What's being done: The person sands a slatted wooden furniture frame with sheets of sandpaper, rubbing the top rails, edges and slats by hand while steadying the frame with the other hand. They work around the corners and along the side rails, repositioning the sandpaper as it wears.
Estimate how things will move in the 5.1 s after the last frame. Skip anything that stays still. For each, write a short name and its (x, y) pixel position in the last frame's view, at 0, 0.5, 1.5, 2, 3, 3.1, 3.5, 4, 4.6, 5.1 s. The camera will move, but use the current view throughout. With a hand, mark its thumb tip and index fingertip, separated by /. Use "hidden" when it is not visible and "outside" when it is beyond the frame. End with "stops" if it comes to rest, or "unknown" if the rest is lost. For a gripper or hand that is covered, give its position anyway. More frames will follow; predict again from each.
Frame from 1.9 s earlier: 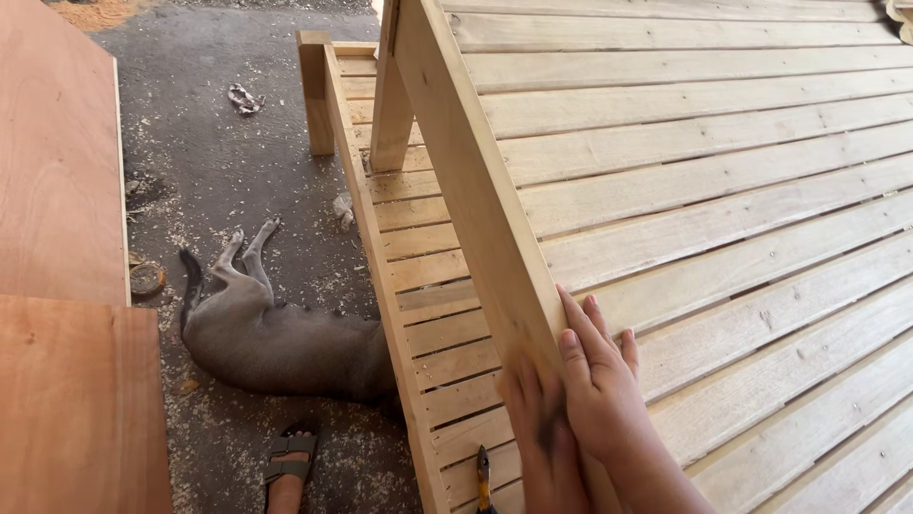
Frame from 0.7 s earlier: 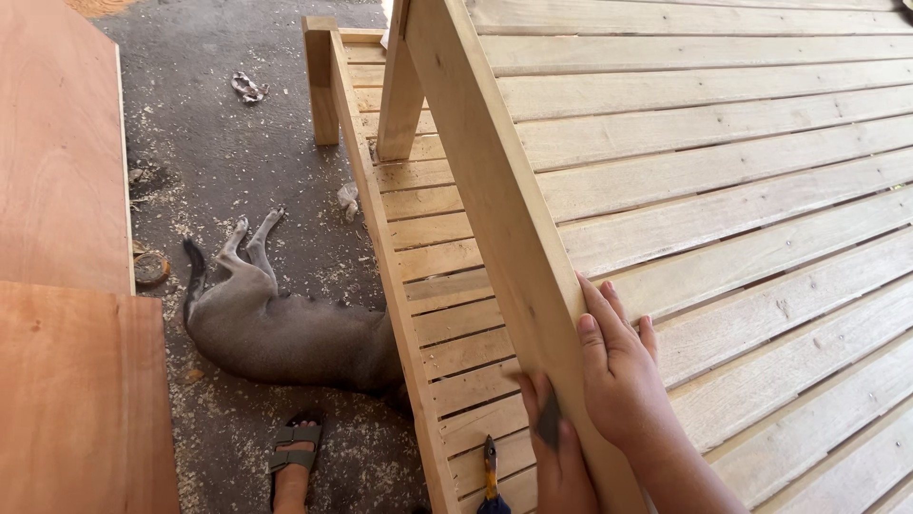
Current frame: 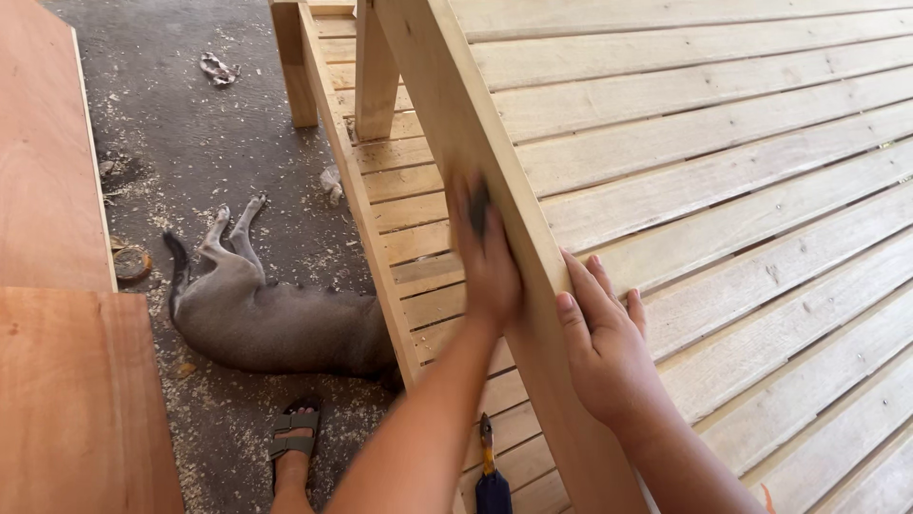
black and tan sandpaper sheet: (475, 203) (476, 142) (529, 365) (530, 409) (498, 129) (463, 58) (505, 186) (459, 173) (458, 195) (436, 145)
left hand: (492, 213)/(479, 181) (502, 143)/(461, 100) (543, 347)/(523, 302) (542, 378)/(528, 343) (515, 166)/(521, 111) (489, 93)/(500, 38) (522, 219)/(531, 162) (482, 176)/(476, 136) (469, 179)/(459, 152) (441, 126)/(432, 107)
right hand: (565, 299)/(565, 253) (571, 305)/(562, 260) (572, 305)/(566, 265) (575, 306)/(568, 265) (604, 193)/(574, 171) (579, 159)/(560, 147) (590, 82)/(556, 79) (526, 78)/(491, 86) (475, 99)/(486, 66) (472, 101)/(484, 71)

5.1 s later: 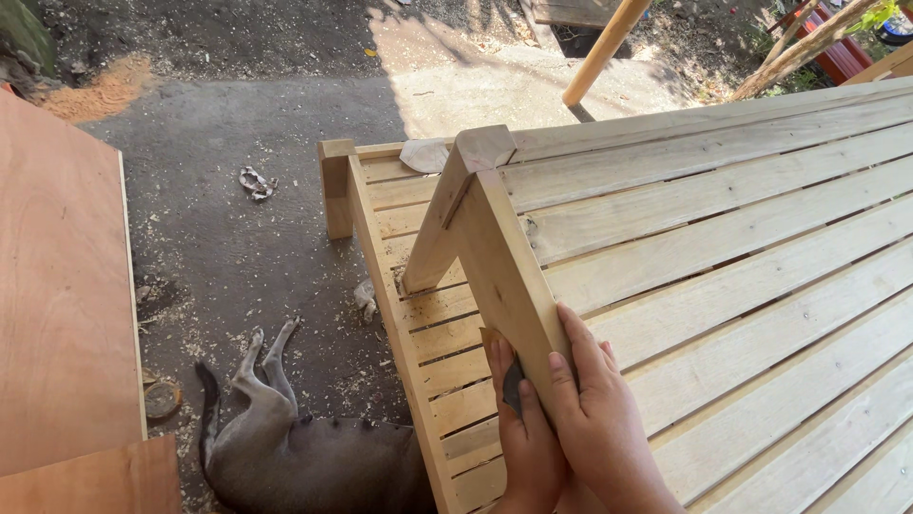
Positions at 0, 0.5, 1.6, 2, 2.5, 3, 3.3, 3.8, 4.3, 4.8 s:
black and tan sandpaper sheet: (508, 374) (465, 280) (495, 355) (529, 459) (449, 301) outside outside outside (573, 495) (514, 301)
left hand: (515, 362)/(500, 321) (454, 205)/(455, 229) (511, 349)/(495, 306) (539, 438)/(524, 385) (450, 280)/(479, 282) outside outside outside (591, 492)/(575, 422) (536, 306)/(530, 252)
right hand: (556, 356)/(562, 308) (543, 356)/(551, 314) (548, 358)/(549, 315) (555, 360)/(555, 313) (560, 371)/(560, 323) outside/(640, 482) outside/(638, 472) outside/(627, 477) outside/(631, 489) (623, 503)/(636, 449)

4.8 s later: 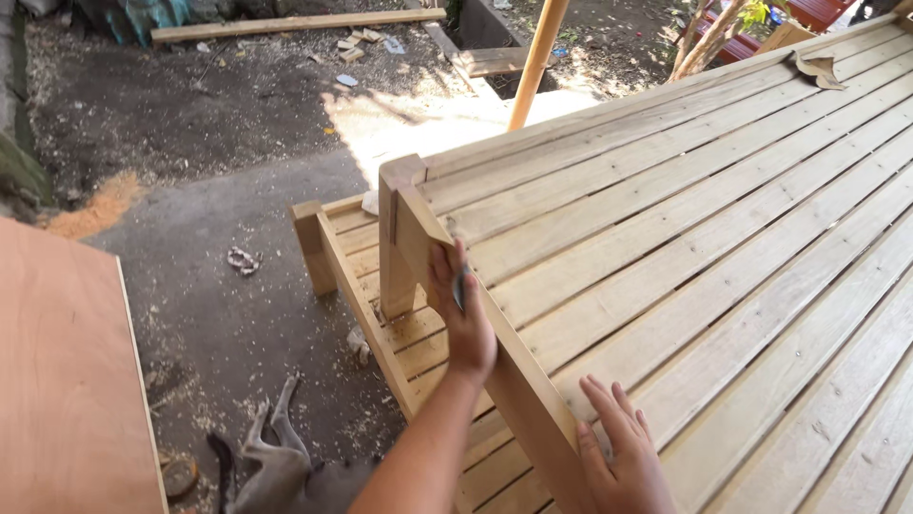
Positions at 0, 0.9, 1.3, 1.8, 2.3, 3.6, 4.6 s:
black and tan sandpaper sheet: (454, 271) (339, 336) (340, 284) (418, 211) (524, 180) (400, 308) hidden
left hand: (469, 270)/(459, 232) (321, 304)/(310, 264) (296, 279)/(325, 240) (380, 229)/(417, 195) (487, 176)/(524, 169) (448, 268)/(463, 280) (448, 248)/(461, 261)
right hand: (585, 426)/(587, 379) (348, 343)/(356, 319) (345, 277)/(353, 265) (427, 201)/(432, 201) (551, 162)/(539, 165) (395, 310)/(397, 317) (396, 301)/(418, 297)

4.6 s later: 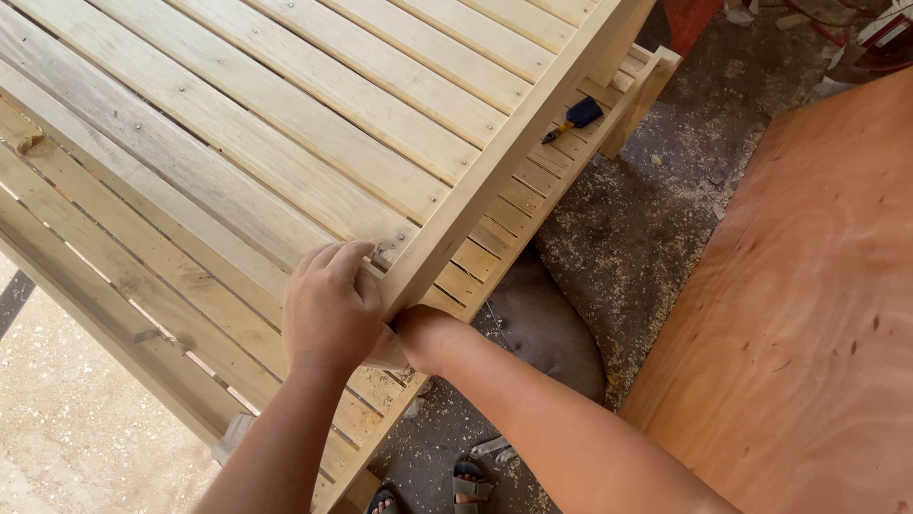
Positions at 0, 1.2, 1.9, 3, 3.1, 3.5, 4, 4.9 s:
black and tan sandpaper sheet: hidden hidden (384, 318) (401, 321) (388, 324) (427, 354) (429, 357) (435, 358)
left hand: (358, 267)/(367, 247) (356, 265)/(369, 246) (352, 271)/(367, 248) (352, 257)/(368, 239) (359, 252)/(372, 234) (348, 295)/(365, 288) (344, 299)/(361, 300) (359, 301)/(365, 272)
right hand: (398, 341)/(378, 324) (394, 342)/(394, 332) (404, 346)/(395, 336) (395, 330)/(395, 304) (374, 349)/(395, 304) (423, 333)/(421, 320) (430, 338)/(408, 330) (397, 318)/(384, 323)

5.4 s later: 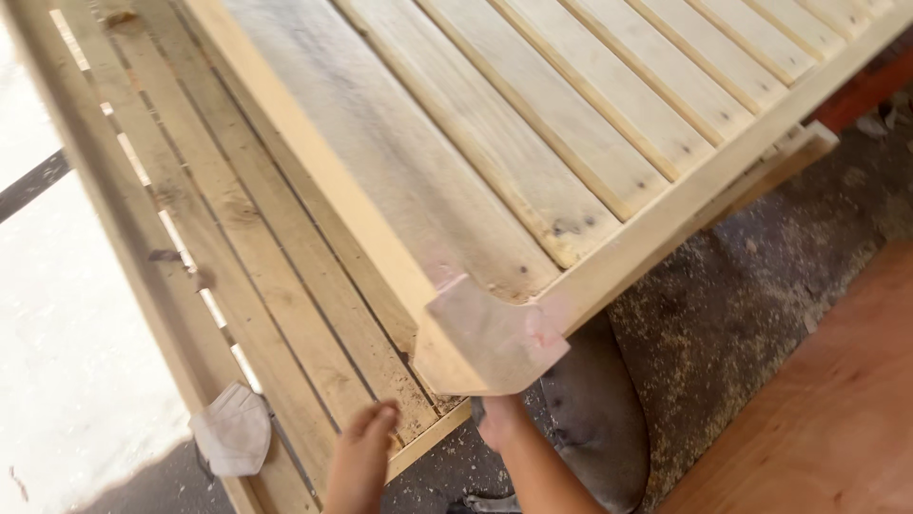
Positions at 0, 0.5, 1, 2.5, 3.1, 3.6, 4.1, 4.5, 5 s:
black and tan sandpaper sheet: (478, 410) (343, 408) (412, 304) (455, 333) (413, 364) (412, 355) (357, 363) (448, 241) (299, 76)
left hand: (397, 397)/(406, 392) (324, 399)/(323, 374) (422, 329)/(415, 292) (488, 353)/(471, 268) (406, 341)/(435, 345) (426, 313)/(438, 332) (329, 314)/(367, 331) (498, 283)/(471, 221) (346, 100)/(326, 52)
right hand: (479, 329)/(471, 325) (490, 405)/(487, 380) (518, 345)/(598, 284) (541, 312)/(592, 249) (581, 358)/(536, 304) (575, 389)/(528, 330) (515, 348)/(557, 289) (596, 290)/(694, 242) (394, 172)/(385, 124)

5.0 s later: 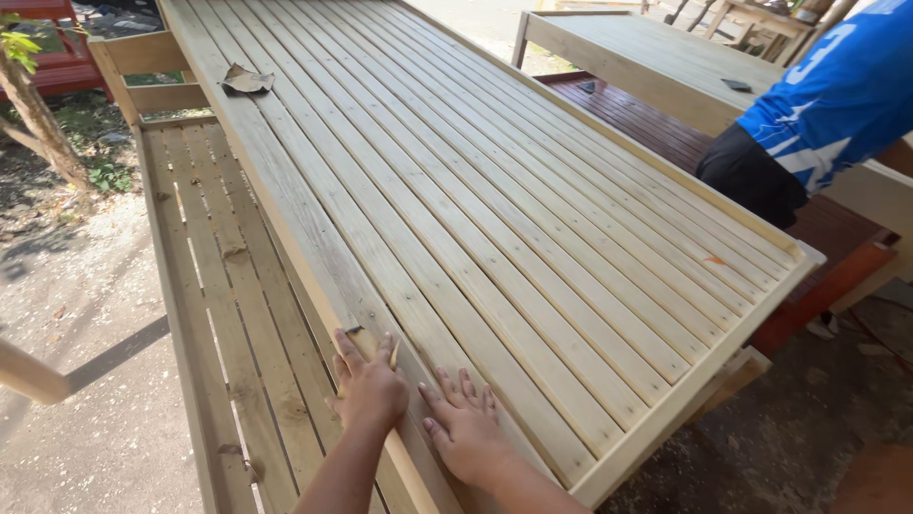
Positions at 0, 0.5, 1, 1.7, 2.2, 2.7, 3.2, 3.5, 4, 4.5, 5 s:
black and tan sandpaper sheet: (371, 351) (363, 349) (377, 464) (415, 455) (404, 476) (320, 339) (308, 315) (361, 441) (343, 369) (331, 319) (401, 439)
left hand: (398, 368)/(388, 333) (386, 332)/(314, 306) (392, 428)/(323, 427) (428, 413)/(341, 419) (427, 468)/(360, 433) (325, 332)/(275, 313) (317, 308)/(269, 291) (373, 437)/(314, 420) (351, 360)/(297, 345) (309, 300)/(294, 288) (390, 420)/(374, 407)
right hand: (425, 421)/(421, 382) (411, 383)/(406, 345) (420, 395)/(435, 408) (450, 513)/(476, 507) (452, 436)/(446, 413) (385, 390)/(380, 347) (387, 393)/(381, 350) (387, 386)/(381, 347) (381, 365)/(379, 331) (395, 363)/(391, 326) (382, 355)/(390, 323)

